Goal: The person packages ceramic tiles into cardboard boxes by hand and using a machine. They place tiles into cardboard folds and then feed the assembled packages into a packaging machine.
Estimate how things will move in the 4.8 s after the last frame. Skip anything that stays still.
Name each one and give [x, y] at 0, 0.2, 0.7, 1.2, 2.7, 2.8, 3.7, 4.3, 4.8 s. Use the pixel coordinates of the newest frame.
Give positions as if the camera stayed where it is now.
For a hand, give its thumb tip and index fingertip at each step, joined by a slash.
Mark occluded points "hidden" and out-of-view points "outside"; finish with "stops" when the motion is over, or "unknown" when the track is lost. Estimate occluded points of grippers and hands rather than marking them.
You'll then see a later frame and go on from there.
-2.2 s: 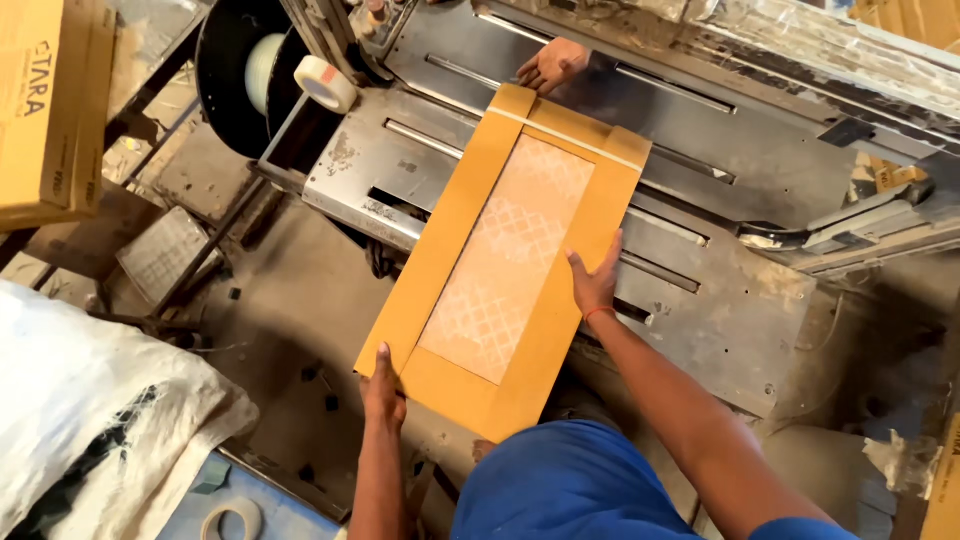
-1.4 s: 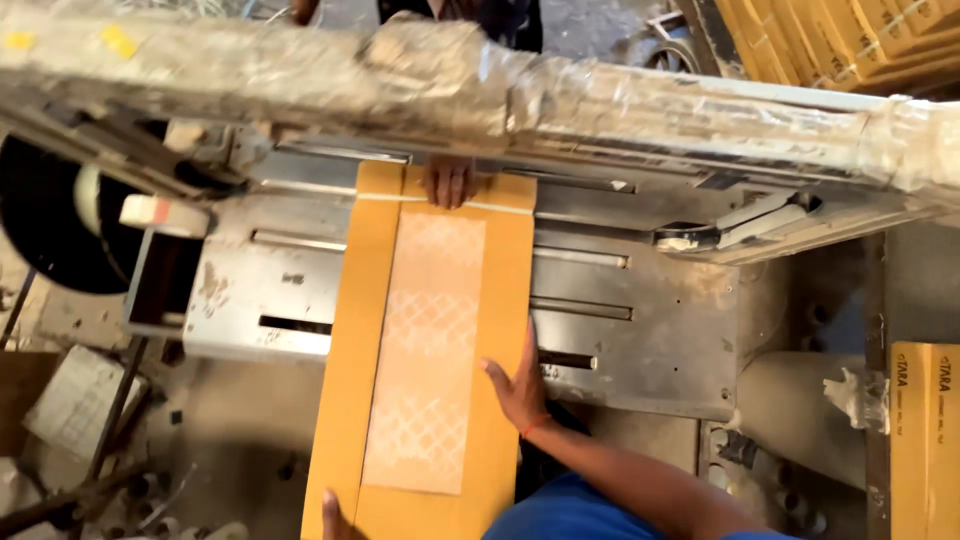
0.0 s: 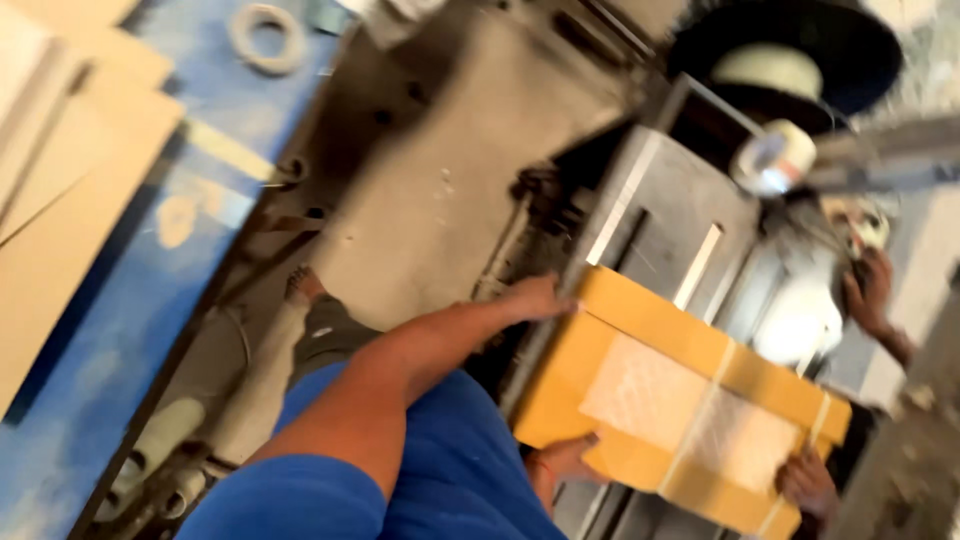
yellow cardboard tile package: [682, 405] [687, 394] [620, 323] hidden hidden hidden hidden hidden hidden
yellow cardboard box wrap: [75, 195] [75, 195] [75, 195] [75, 195] [75, 195] [75, 195] [75, 195] outside outside
dark plastic corner protector: hidden hidden hidden hidden hidden hidden [139, 54] [130, 36] [156, 45]
left hand: [580, 307]/[551, 272] [510, 285]/[501, 255] [289, 240]/[285, 234] [197, 200]/[192, 208] outside outside outside outside outside
right hand: [596, 430]/[617, 473] [624, 422]/[645, 459] [489, 297]/[510, 291] outside [42, 204]/[79, 219] [66, 205]/[86, 214] [112, 43]/[108, 20] [115, 10]/[121, 14] [138, 22]/outside

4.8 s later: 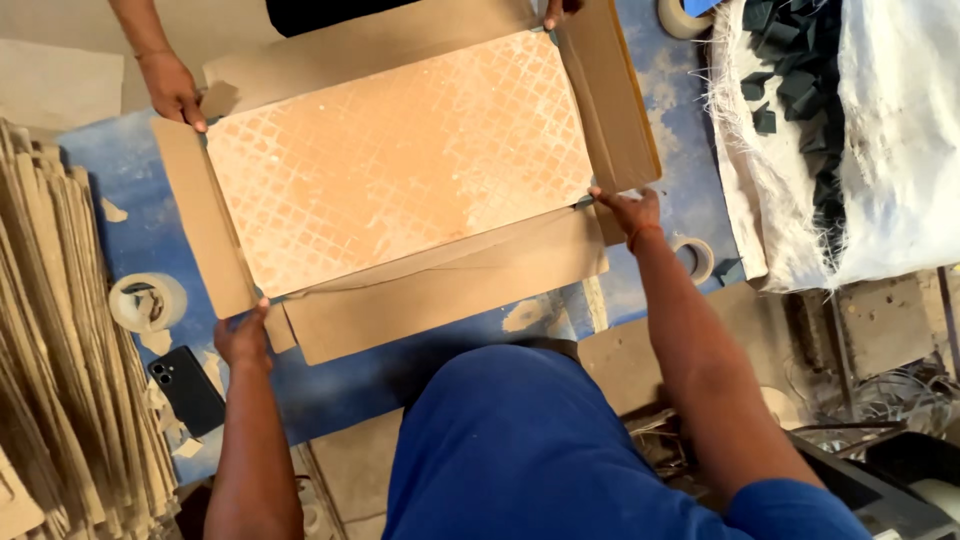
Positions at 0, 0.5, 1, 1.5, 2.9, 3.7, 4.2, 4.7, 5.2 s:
yellow cardboard box wrap: [405, 172] [404, 177] [384, 173] [416, 170] [406, 198] [623, 475] outside outside outside
stack of beige ceramic tiles: [402, 162] [402, 162] [402, 162] [402, 162] [408, 204] [623, 479] outside outside outside
left hand: [261, 308]/[225, 326] [305, 279]/[251, 288] [324, 246]/[262, 281] [375, 280]/[286, 262] unknown
right hand: [596, 189]/[633, 188] [586, 230]/[576, 192] [602, 231]/[572, 213] [584, 224]/[578, 213] [539, 231]/[572, 209] outside outside outside outside

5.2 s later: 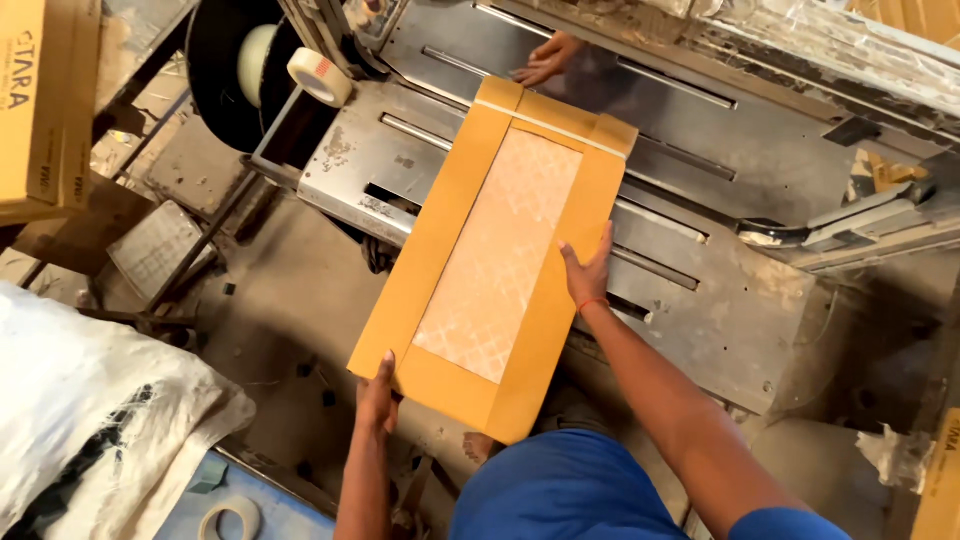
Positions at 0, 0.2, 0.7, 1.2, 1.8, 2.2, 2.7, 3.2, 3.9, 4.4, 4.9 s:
yellow cardboard box wrap: [498, 260] [500, 258] [503, 256] [519, 193] [540, 161] [538, 137] [540, 137] hidden hidden hidden hidden
stack of beige ceramic tiles: [498, 255] [502, 255] [504, 252] [524, 179] [542, 150] [538, 139] [543, 129] hidden hidden hidden hidden
dark plastic corner protector: hidden hidden hidden hidden hidden hidden [217, 439] [221, 443] [331, 500] outside outside
left hand: [388, 354]/[381, 349] [389, 358]/[387, 350] [385, 355]/[381, 351] [423, 243]/[418, 242] [435, 228]/[424, 237] [452, 269]/[447, 276] [433, 503]/[410, 522] [322, 536]/[324, 538] outside outside outside
right hand: [562, 243]/[612, 220] [564, 247]/[613, 225] [563, 250]/[611, 230] [592, 160]/[640, 135] [565, 235]/[608, 211] [566, 221]/[618, 198] [570, 216]/[614, 206] [181, 490]/[147, 481] outside outside outside

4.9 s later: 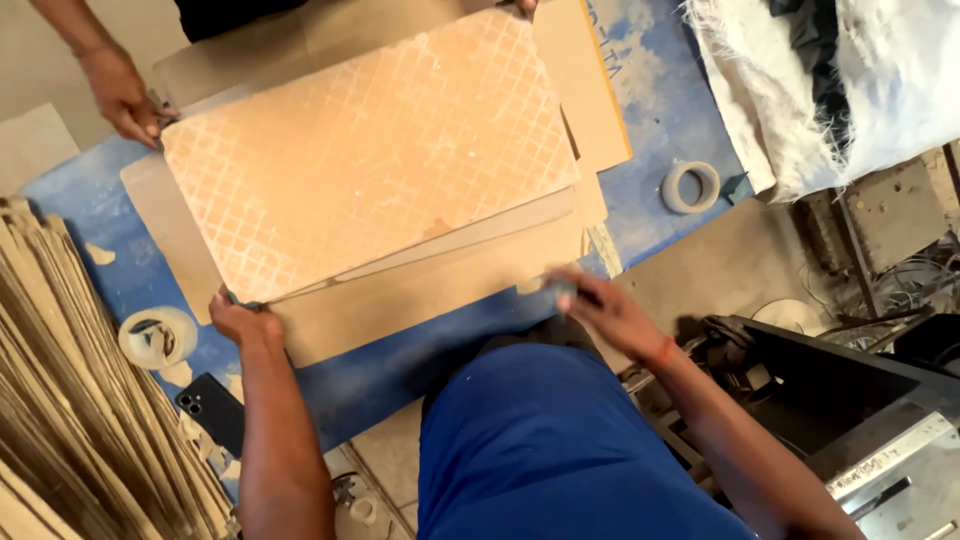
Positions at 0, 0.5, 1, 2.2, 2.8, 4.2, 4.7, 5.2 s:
yellow cardboard box wrap: [375, 172] [371, 169] [386, 164] [363, 193] [385, 177] [473, 289] [640, 427] [707, 510]
stack of beige ceramic tiles: [370, 153] [370, 153] [370, 153] [370, 153] [370, 153] [520, 301] [700, 475] outside
dark plastic corner protector: [559, 288] [572, 178] hidden hidden hidden hidden hidden hidden
left hand: [214, 290]/[224, 272] [231, 303]/[232, 303] [241, 303]/[216, 316] [313, 262]/[232, 287] [298, 338]/[270, 289] unknown
right hand: [562, 303]/[550, 275] [568, 181]/[571, 180] [577, 170]/[589, 168] [573, 214]/[545, 201] [582, 217]/[565, 194] [600, 315]/[604, 296] outside outside

